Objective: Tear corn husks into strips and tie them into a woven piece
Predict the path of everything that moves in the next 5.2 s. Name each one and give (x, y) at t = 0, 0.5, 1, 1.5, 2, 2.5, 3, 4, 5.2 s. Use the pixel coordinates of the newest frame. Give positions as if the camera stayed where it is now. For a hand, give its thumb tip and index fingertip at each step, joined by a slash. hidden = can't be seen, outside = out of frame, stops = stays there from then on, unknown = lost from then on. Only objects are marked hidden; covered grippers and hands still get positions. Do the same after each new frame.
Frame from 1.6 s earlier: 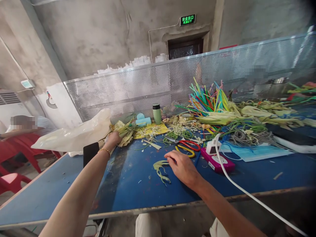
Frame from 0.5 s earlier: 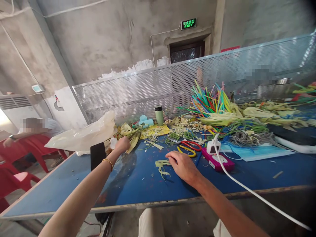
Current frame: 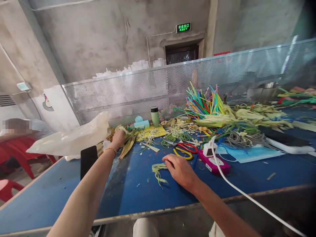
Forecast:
pale green corn husk bunch: (121, 132) (108, 114) (142, 149) (156, 140) (157, 122) (150, 128) (152, 130) (155, 134) (143, 128)
knotted thin corn husk strips: (159, 171) (159, 171) (159, 171) (159, 171) (159, 171) (159, 171) (159, 171) (159, 171) (173, 170)
left hand: (123, 134)/(124, 134) (108, 115)/(109, 115) (142, 135)/(139, 142) (148, 132)/(150, 135) (162, 139)/(153, 130) (147, 133)/(148, 132) (152, 135)/(150, 140) (153, 134)/(154, 138) (141, 131)/(143, 137)
right hand: (167, 160)/(162, 162) (166, 160)/(161, 162) (173, 143)/(167, 143) (159, 133)/(167, 140) (154, 124)/(156, 128) (159, 123)/(158, 128) (157, 125)/(154, 129) unknown

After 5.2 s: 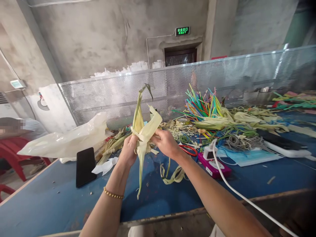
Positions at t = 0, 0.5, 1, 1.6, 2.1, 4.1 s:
pale green corn husk bunch: (144, 132) (141, 135) (135, 133) (137, 132) (126, 134) (145, 138)
knotted thin corn husk strips: (174, 175) (173, 179) (172, 179) stops
left hand: (141, 133)/(142, 139) (139, 134)/(138, 139) (134, 131)/(133, 139) (134, 131)/(134, 138) unknown
right hand: (148, 137)/(147, 138) (145, 135)/(148, 139) (141, 133)/(144, 136) (139, 134)/(145, 137) (125, 146)/(128, 152) unknown

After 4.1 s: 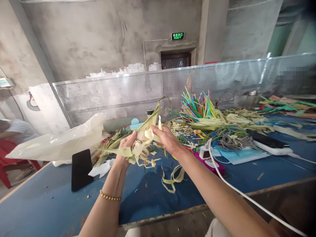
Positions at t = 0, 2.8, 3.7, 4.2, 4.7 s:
pale green corn husk bunch: (144, 139) (179, 126) stops
flat pale corn husk strip: hidden (160, 139) (146, 139) (128, 129) (151, 138)

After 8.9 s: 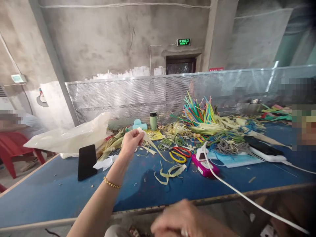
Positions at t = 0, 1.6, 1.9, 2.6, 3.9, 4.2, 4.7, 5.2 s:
red and yellow handled scissors: (178, 152) (178, 152) (176, 150) (172, 145) (168, 139) (168, 146) (171, 153) (171, 152)
flat pale corn husk strip: (148, 140) (144, 144) (146, 146) (134, 142) (137, 146) (139, 145) (143, 142) (154, 141)
left hand: (145, 132)/(142, 138) (150, 140)/(147, 146) (152, 144)/(149, 149) (139, 137)/(136, 143) (145, 142)/(142, 145) (147, 141)/(144, 146) (150, 140)/(146, 144) (152, 145)/(152, 150)

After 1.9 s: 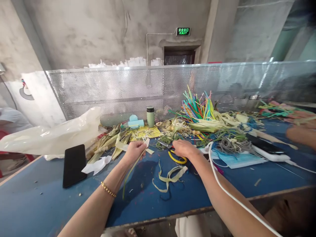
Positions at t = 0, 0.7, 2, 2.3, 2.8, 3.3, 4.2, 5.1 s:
red and yellow handled scissors: (176, 150) (171, 145) (167, 138) (167, 145) (170, 153) (171, 154) (171, 154) hidden
flat pale corn husk strip: (143, 146) (129, 142) (132, 146) (135, 146) (140, 142) (152, 141) (148, 137) (140, 141)
left hand: (149, 144)/(147, 150) (135, 137)/(132, 143) (141, 141)/(138, 145) (144, 141)/(141, 147) (147, 140)/(143, 144) (150, 146)/(150, 151) (156, 143)/(155, 148) (148, 139)/(148, 147)

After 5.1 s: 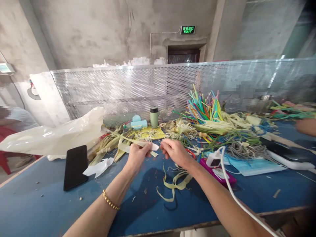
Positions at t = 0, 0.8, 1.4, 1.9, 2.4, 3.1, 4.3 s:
red and yellow handled scissors: hidden (173, 157) (173, 152) (164, 150) (156, 154) (157, 153) (166, 145)
flat pale corn husk strip: (144, 144) (136, 143) (138, 140) (129, 137) (130, 141) (134, 140) (140, 142)
left hand: (153, 142)/(152, 150) (148, 139)/(149, 141) (147, 139)/(146, 144) (138, 134)/(136, 135) (141, 136)/(138, 136) (144, 135)/(141, 136) (127, 130)/(127, 133)
right hand: (163, 143)/(164, 151) (177, 149)/(176, 147) (173, 154)/(173, 153) (153, 150)/(157, 147) (144, 153)/(150, 151) (149, 150)/(153, 151) (155, 149)/(158, 140)

